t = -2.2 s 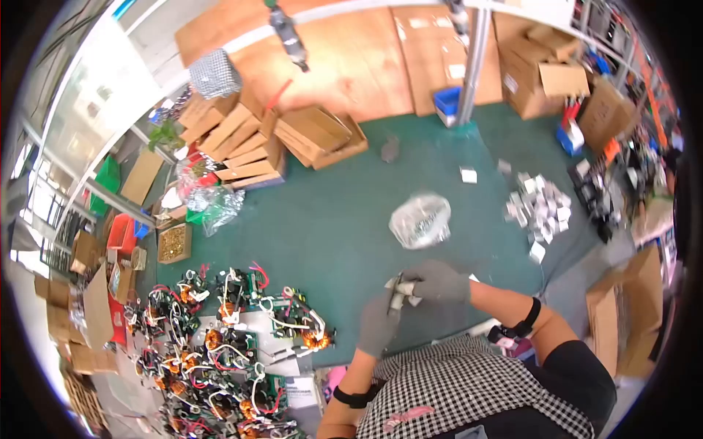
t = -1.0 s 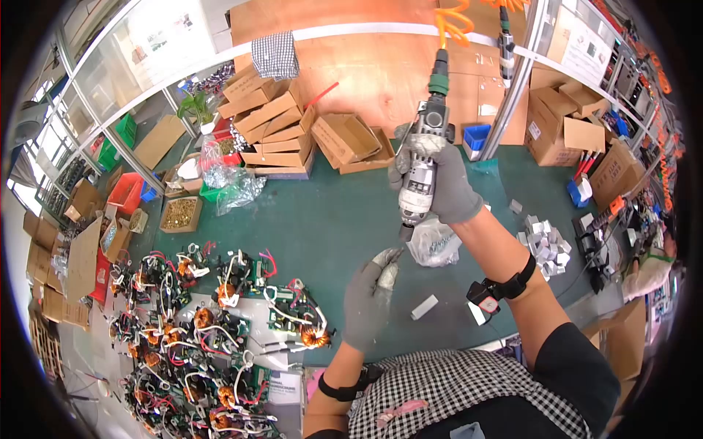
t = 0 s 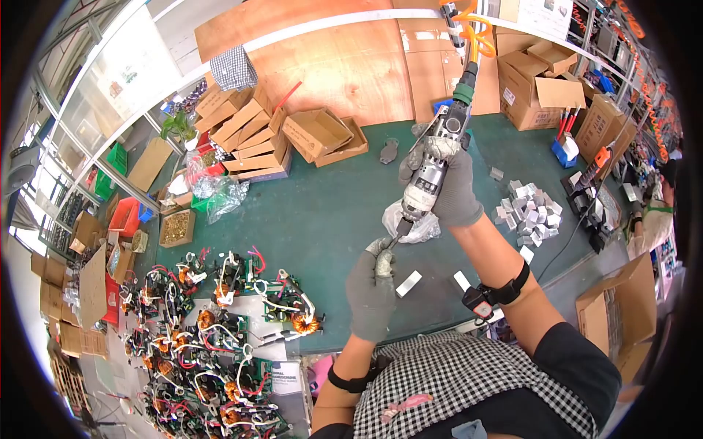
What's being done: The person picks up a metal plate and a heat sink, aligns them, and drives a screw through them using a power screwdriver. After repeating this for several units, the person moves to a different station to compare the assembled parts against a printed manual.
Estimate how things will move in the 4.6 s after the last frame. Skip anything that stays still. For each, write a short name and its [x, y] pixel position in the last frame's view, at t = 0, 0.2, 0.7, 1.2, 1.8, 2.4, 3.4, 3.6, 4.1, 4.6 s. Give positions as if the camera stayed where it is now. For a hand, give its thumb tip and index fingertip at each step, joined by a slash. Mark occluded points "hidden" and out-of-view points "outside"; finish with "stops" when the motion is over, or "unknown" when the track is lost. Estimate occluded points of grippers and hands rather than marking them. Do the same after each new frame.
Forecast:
pneumatic screwdriver with orange coiled hose: [434, 162] [437, 165] [440, 187] [470, 207] [493, 219] [532, 253] [505, 264] [505, 262] [506, 267] [503, 273]
aluminium heat sink block: [409, 283] [409, 283] [409, 283] [409, 283] [409, 283] [409, 283] [419, 267] stops
clear plastic bag of screws: [412, 222] [412, 222] [412, 222] [412, 222] [412, 222] [425, 214] [418, 224] stops
left hand: [384, 253]/[384, 241] [388, 246]/[399, 237] [402, 239]/[426, 256] [423, 240]/[447, 257] [457, 247]/[474, 270] [419, 218]/[415, 209] [400, 290]/[402, 272] [387, 306]/[389, 289] [399, 304]/[384, 283] [401, 302]/[386, 284]
right hand: [432, 143]/[417, 133] [435, 150]/[418, 137] [438, 172]/[424, 158] [477, 190]/[462, 171] [499, 206]/[491, 187] [524, 260]/[526, 241] [495, 271]/[496, 256] [492, 272]/[493, 256] [491, 283]/[491, 263] [487, 285]/[489, 269]

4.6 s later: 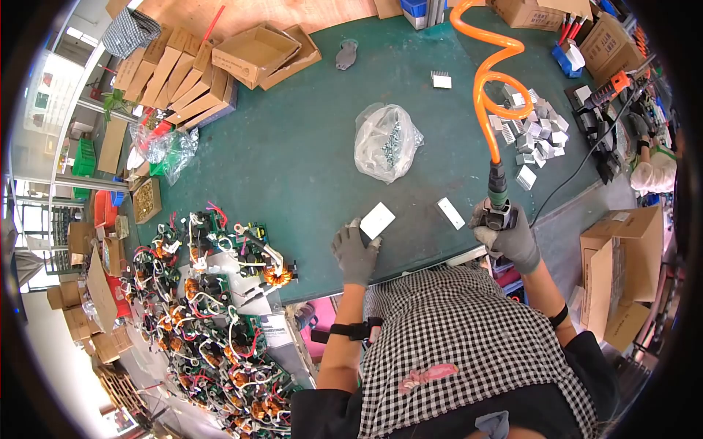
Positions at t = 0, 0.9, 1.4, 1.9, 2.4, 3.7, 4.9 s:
pneumatic screwdriver with orange coiled hose: [499, 214] [523, 196] [524, 165] [529, 186] [525, 193] [487, 193] [501, 186]
aluminium heat sink block: [378, 219] [378, 219] [378, 219] [378, 219] [378, 219] [378, 219] [397, 206]
aluminium heat sink block: [451, 213] [451, 213] [451, 213] [451, 213] [451, 213] [449, 212] [435, 201]
left hand: [377, 240]/[356, 220] [378, 153]/[379, 146] [369, 165]/[368, 163] [429, 207]/[442, 224] [439, 210]/[440, 219] [459, 230]/[436, 199] [406, 222]/[382, 200]
right hand: [477, 237]/[479, 213] [501, 217]/[505, 192] [494, 184]/[496, 162] [515, 196]/[508, 160] [493, 206]/[492, 173] [456, 197]/[463, 177] [490, 185]/[484, 168]

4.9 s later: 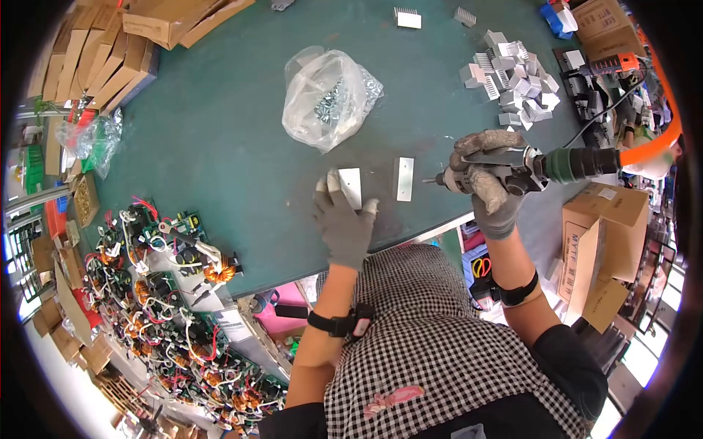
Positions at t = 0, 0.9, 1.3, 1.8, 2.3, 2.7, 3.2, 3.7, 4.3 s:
pneumatic screwdriver with orange coiled hose: [505, 171] [501, 176] [513, 181] [519, 180] [481, 182] [458, 187] [451, 203] [511, 177] [505, 158]
aluminium heat sink block: [404, 179] [404, 179] [404, 179] [385, 193] [378, 195] stops
left hand: [363, 200]/[331, 173] [347, 203]/[342, 182] [373, 195]/[347, 167] [390, 200]/[372, 170] [371, 211]/[354, 191] [370, 209]/[354, 192] [368, 208]/[355, 193] [339, 192]/[332, 182] [318, 109]/[322, 100]
right hand: [491, 171]/[479, 140] [463, 181]/[472, 143] [473, 182]/[483, 152] [483, 178]/[484, 153] [454, 193]/[442, 157] [465, 178]/[419, 158] [413, 206]/[410, 181] [522, 180]/[476, 141] [456, 178]/[454, 129]

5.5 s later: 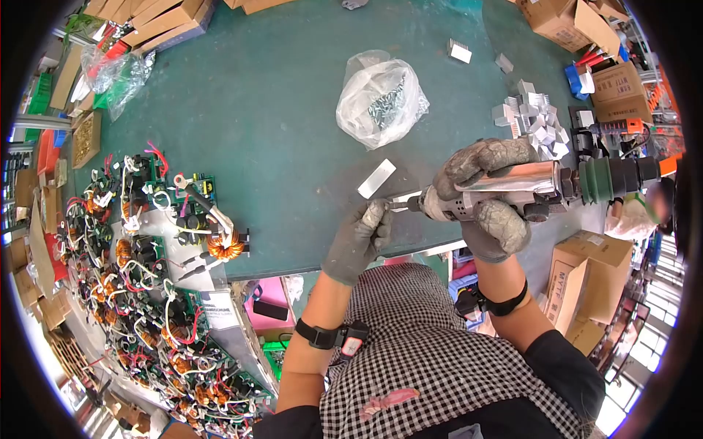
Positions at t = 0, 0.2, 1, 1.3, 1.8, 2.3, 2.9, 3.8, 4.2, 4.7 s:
pneumatic screwdriver with orange coiled hose: [507, 192] [507, 196] [472, 206] [470, 208] [472, 209] [472, 217] [467, 215] [491, 195] [487, 186] [454, 151]
left hand: [376, 203]/[387, 207] [381, 202]/[393, 211] [402, 214]/[391, 194] [402, 212]/[389, 194] [402, 213]/[390, 195] [401, 213]/[389, 196] [397, 213]/[389, 195] [371, 220]/[371, 200] [368, 209]/[379, 210] [373, 197]/[349, 179]
right hand: [485, 214]/[480, 157] [504, 217]/[476, 165] [437, 219]/[434, 185] [449, 210]/[424, 192] [472, 212]/[437, 186] [474, 217]/[440, 194] [463, 225]/[435, 192] [471, 211]/[468, 157] [460, 193]/[450, 148] [440, 154]/[425, 125]

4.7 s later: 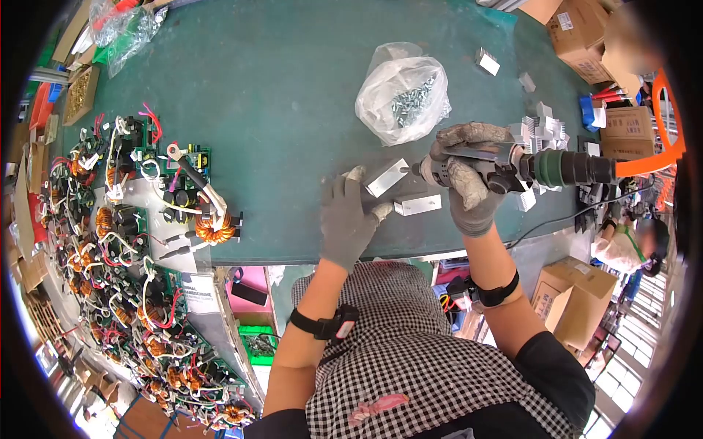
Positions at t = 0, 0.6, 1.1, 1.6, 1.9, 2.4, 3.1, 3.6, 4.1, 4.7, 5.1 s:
pneumatic screwdriver with orange coiled hose: [492, 169] [478, 174] [537, 174] [540, 147] [539, 121] [498, 161] [401, 267] [493, 223] [454, 190] [434, 197] [442, 198]
left hand: [386, 197]/[363, 174] [381, 195]/[371, 174] [395, 110]/[395, 106] [400, 103]/[397, 99] [397, 92]/[393, 85] [387, 238]/[412, 229] [293, 327]/[338, 321] [358, 241]/[337, 230] [378, 197]/[365, 178] stops
right hand: [478, 170]/[466, 135] [428, 172]/[445, 144] [520, 171]/[528, 144] [525, 147]/[524, 115] [537, 119]/[530, 98] [491, 150]/[508, 132] [423, 259]/[385, 237] [449, 230]/[454, 187] [404, 194]/[416, 156] stops

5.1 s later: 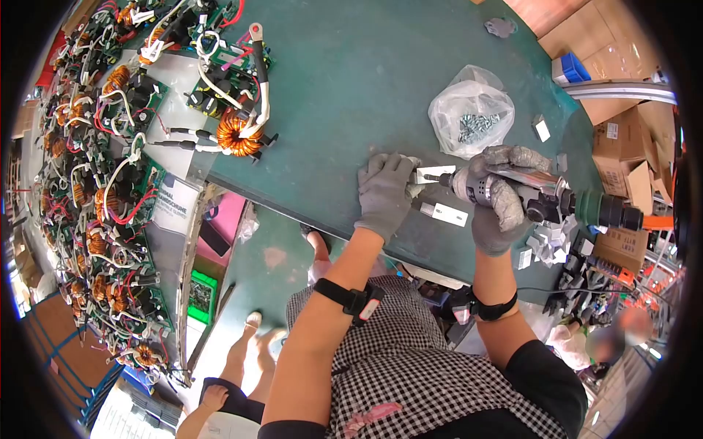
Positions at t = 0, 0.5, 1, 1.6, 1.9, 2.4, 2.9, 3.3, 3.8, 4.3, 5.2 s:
pneumatic screwdriver with orange coiled hose: [525, 195] [515, 201] [564, 203] [550, 211] [543, 197] [530, 183] [520, 177] [515, 175] [523, 176] [525, 185] [525, 185]
aluminium heat sink block: [434, 175] [431, 174] [431, 173] [429, 162] [403, 169] [403, 169] [403, 169] [403, 169] [403, 169] [407, 172] [472, 287]
aluminium heat sink block: [446, 214] [446, 214] [446, 214] [446, 214] [446, 214] [446, 214] [446, 214] [446, 214] [446, 214] [445, 216] [457, 331]
left hand: [420, 186]/[415, 162] [415, 184]/[414, 162] [415, 190]/[415, 161] [419, 169]/[427, 152] [359, 186]/[347, 166] [373, 196]/[343, 171] [373, 196]/[344, 170] [373, 195]/[344, 170] [374, 195]/[343, 169] [400, 206]/[394, 156] [489, 291]/[471, 293]
right hand: [496, 180]/[514, 153] [505, 202]/[499, 165] [550, 196]/[565, 178] [549, 212]/[558, 200] [544, 196]/[550, 185] [529, 185]/[539, 173] [519, 184]/[536, 167] [514, 184]/[531, 165] [523, 189]/[541, 171] [458, 235]/[470, 208] [458, 349]/[457, 342]

